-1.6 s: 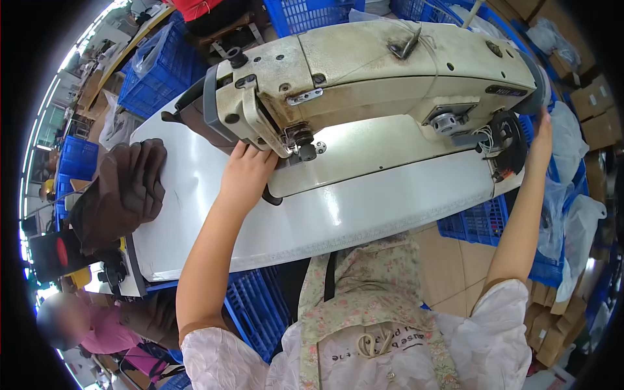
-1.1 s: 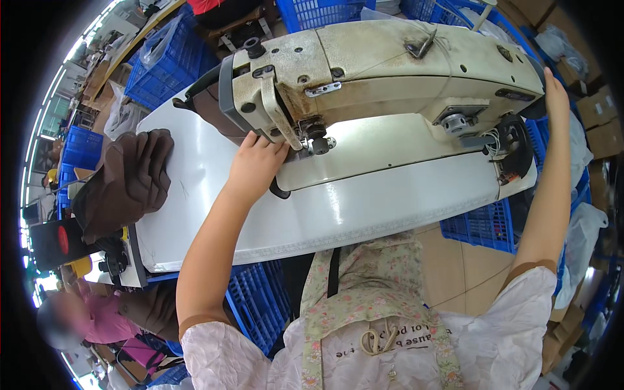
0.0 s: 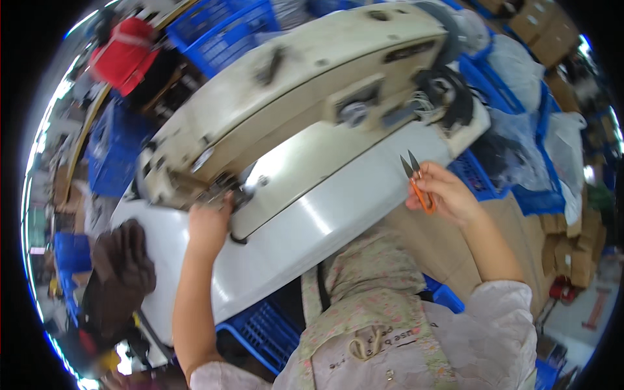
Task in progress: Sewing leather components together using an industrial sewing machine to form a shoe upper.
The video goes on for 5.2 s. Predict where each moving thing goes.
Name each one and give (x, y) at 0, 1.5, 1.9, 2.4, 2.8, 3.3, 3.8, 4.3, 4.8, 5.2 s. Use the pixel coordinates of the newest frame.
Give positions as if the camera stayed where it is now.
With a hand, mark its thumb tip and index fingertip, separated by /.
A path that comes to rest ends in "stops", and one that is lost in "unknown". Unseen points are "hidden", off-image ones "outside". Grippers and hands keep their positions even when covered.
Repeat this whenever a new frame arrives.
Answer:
brown leather shoe upper with black trim: hidden (168, 240) (168, 243) (168, 241) (147, 257) (138, 309) (135, 334) (136, 334) (139, 338) (142, 338)
orange thread snips: (419, 185) (240, 240) (240, 239) (238, 233) (252, 250) (216, 300) (226, 338) (217, 340) (197, 321) (189, 324)
left hand: (221, 214)/(227, 199) (212, 253)/(201, 227) (214, 254)/(201, 226) (216, 252)/(204, 225) (147, 300)/(129, 280) (139, 381)/(118, 363) outside outside outside outside
right hand: (416, 179)/(417, 179) (226, 228)/(227, 234) (225, 223)/(223, 230) (224, 219)/(224, 223) (235, 238)/(229, 232) (224, 309)/(210, 296) (211, 331)/(199, 333) (201, 331)/(192, 338) (206, 330)/(189, 312) (206, 328)/(196, 317)

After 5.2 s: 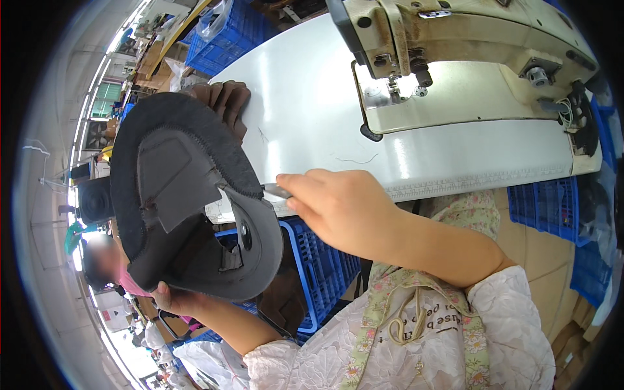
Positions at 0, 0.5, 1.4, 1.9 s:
brown leather shoe upper with black trim: (192, 198) (150, 308) (267, 314) (277, 298)
orange thread snips: (279, 191) (375, 136) (372, 147) (371, 150)
left hand: (159, 286)/(144, 261) (153, 362)/(150, 361) (286, 296)/(272, 289) (305, 292)/(297, 287)
right hand: (299, 204)/(294, 186) (368, 122)/(351, 124) (363, 135)/(348, 132) (361, 140)/(348, 136)

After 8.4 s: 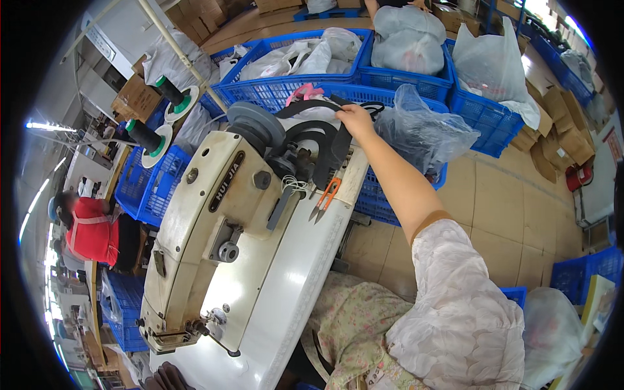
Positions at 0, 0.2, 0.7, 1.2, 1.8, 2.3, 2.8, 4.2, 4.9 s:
curved black strip: (310, 105) (322, 101) (352, 140) (259, 341) (280, 379) (315, 352) (322, 353) (292, 364) (286, 353)
brown leather shoe upper with round badge: hidden hidden outside outside outside (254, 384) (263, 377) (264, 346) (251, 358)
right hand: (335, 114)/(341, 110) (347, 112)/(350, 109) (354, 149)/(343, 142) (272, 343)/(263, 329) (294, 383)/(273, 378) (290, 359)/(282, 359) (300, 357)/(292, 353) (304, 371)/(299, 360) (296, 368)/(287, 349)

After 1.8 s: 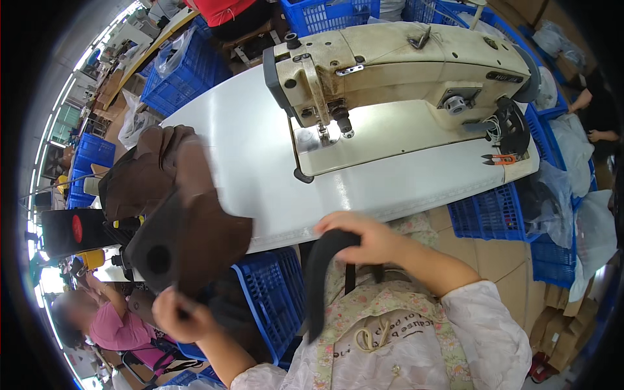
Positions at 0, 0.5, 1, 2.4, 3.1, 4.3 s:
curved black strip: (331, 244) (382, 249) (388, 255) (348, 239) (392, 226) (381, 144)
brown leather shoe upper with round badge: (193, 232) (300, 225) (319, 226) (316, 198) (301, 198) (320, 230)
left hand: (173, 292)/(165, 293) (308, 282)/(312, 274) (264, 237)/(279, 198) (295, 208)/(302, 193) (317, 218)/(320, 185) (335, 245)/(340, 207)
right hand: (341, 259)/(324, 237) (355, 234)/(342, 227) (367, 241)/(359, 230) (354, 256)/(352, 241) (392, 249)/(391, 224) (390, 152)/(383, 146)

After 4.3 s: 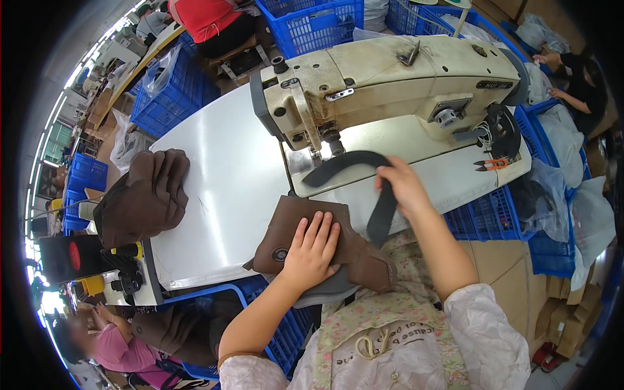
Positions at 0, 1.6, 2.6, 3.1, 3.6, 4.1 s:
curved black strip: (372, 160) (403, 176) (392, 198) (400, 199) (397, 189) (388, 196)
brown leather shoe upper with round badge: (317, 249) (292, 210) (306, 222) (299, 217) (287, 201) (289, 205)
left hand: (333, 262)/(336, 225) (310, 209)/(316, 191) (331, 223)/(339, 201) (333, 226)/(339, 202) (310, 213)/(322, 183) (310, 215)/(318, 182)
right hand: (383, 167)/(375, 161) (401, 195)/(405, 171) (404, 218)/(406, 183) (350, 210)/(348, 199) (333, 209)/(340, 182) (333, 213)/(336, 182)

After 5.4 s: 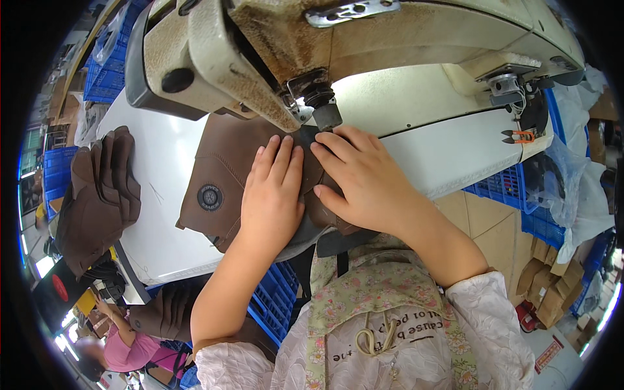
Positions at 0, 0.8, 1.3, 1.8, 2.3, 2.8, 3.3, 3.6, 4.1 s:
curved black strip: (346, 242) (345, 242) (347, 242) (348, 224) stops
brown leather shoe upper with round badge: (258, 183) (258, 183) (259, 183) (257, 177) (253, 174) (251, 175) (254, 172) (254, 170) (256, 176)
left hand: (287, 193)/(298, 147) (288, 193)/(300, 147) (288, 193)/(301, 147) (287, 175)/(297, 133) (287, 172)/(295, 132) (291, 169)/(295, 126) (294, 165)/(295, 124) (287, 165)/(297, 123) (282, 172)/(296, 127)
right hand: (322, 189)/(322, 147) (323, 190)/(323, 149) (324, 191)/(323, 149) (323, 168)/(322, 129) (322, 167)/(325, 136) (323, 165)/(329, 141) (321, 164)/(324, 135) (322, 164)/(324, 134) (320, 163)/(319, 129)

